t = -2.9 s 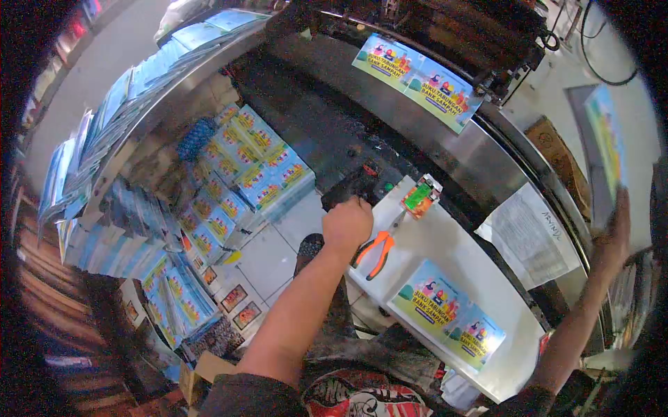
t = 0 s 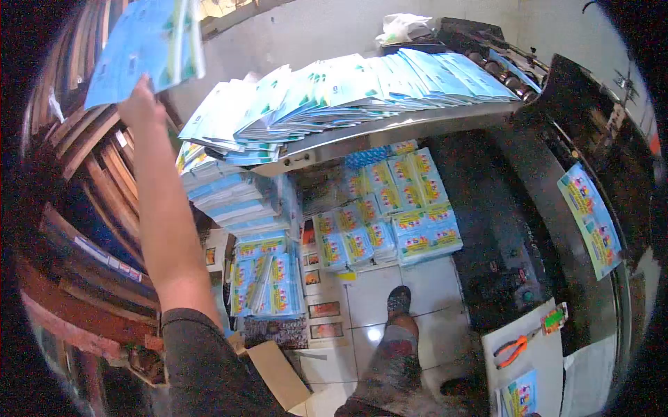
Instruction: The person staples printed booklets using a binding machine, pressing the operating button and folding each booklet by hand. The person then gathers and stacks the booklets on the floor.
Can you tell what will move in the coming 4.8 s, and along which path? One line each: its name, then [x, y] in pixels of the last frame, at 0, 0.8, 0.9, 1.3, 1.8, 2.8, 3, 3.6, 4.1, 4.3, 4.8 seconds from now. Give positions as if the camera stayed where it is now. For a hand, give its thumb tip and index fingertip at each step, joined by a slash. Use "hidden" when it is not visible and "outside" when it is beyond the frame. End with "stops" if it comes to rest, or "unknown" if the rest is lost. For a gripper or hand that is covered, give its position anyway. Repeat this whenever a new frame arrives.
bunch of blue booklets: [146, 47] [396, 86] [404, 106] stops
colorful printed booklet: [519, 396] [532, 410] [535, 412] hidden [599, 236] [599, 236] [599, 236] [599, 236] [599, 236] hidden hidden
colorful printed booklet: hidden hidden hidden [515, 415] [521, 412] [552, 405] hidden [595, 229] stops
colorful printed booklet: hidden hidden hidden hidden hidden hidden [523, 409] [527, 405] [538, 407] hidden [621, 271]
left hand: [142, 72]/[136, 71] [388, 108]/[372, 99] [492, 219]/[479, 196] [521, 301]/[505, 292] [516, 303]/[504, 300] [523, 309]/[514, 306] [518, 305]/[508, 303] stops

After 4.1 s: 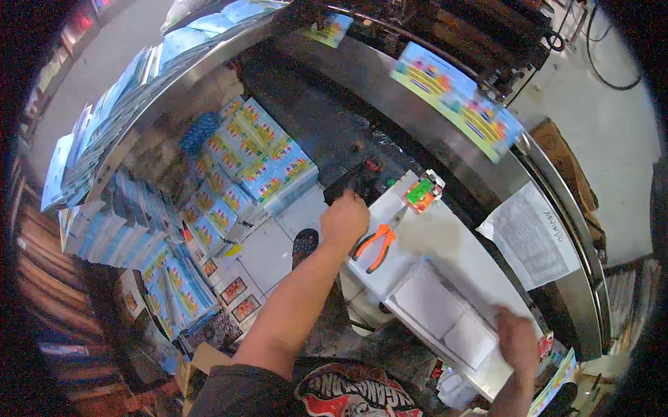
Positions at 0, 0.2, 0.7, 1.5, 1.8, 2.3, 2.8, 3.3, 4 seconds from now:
colorful printed booklet: [447, 311] [560, 214] [429, 75] [429, 75] [429, 75] [429, 75] [429, 75] hidden hidden
colorful printed booklet: hidden [446, 310] [446, 310] [471, 297] [620, 135] [423, 77] stops
colorful printed booklet: hidden hidden hidden hidden [445, 308] [445, 308] [453, 303] [444, 309] [588, 166]
right hand: [501, 322]/[495, 313] [603, 247]/[607, 234] [524, 259]/[526, 243] [524, 305]/[522, 293] [624, 205]/[630, 183] [477, 313]/[490, 288] [450, 347]/[462, 319] [435, 355]/[452, 324] [597, 226]/[600, 198]

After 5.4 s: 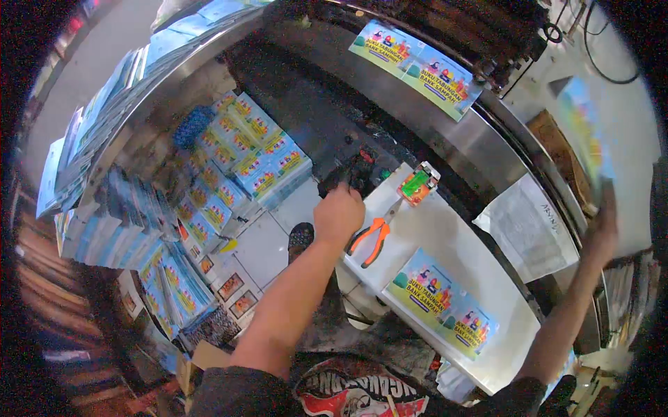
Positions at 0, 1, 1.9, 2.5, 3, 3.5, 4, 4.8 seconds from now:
colorful printed booklet: [584, 136] [444, 88] [444, 88] [444, 88] [444, 88] hidden hidden hidden
colorful printed booklet: [440, 303] [440, 300] [447, 314] [538, 177] [416, 66] stops
left hand: [352, 191]/[345, 193] [353, 191]/[346, 192] [354, 190]/[345, 189] [356, 191]/[345, 190] [354, 191]/[346, 192] [354, 190]/[346, 192] [352, 190]/[348, 193] [166, 296]/[165, 271]
right hand: [601, 211]/[608, 186] [445, 341]/[460, 312] [496, 319]/[494, 303] [547, 226]/[542, 206] [476, 287]/[481, 274] [475, 286]/[481, 272] [476, 287]/[482, 274] [430, 233]/[437, 220]

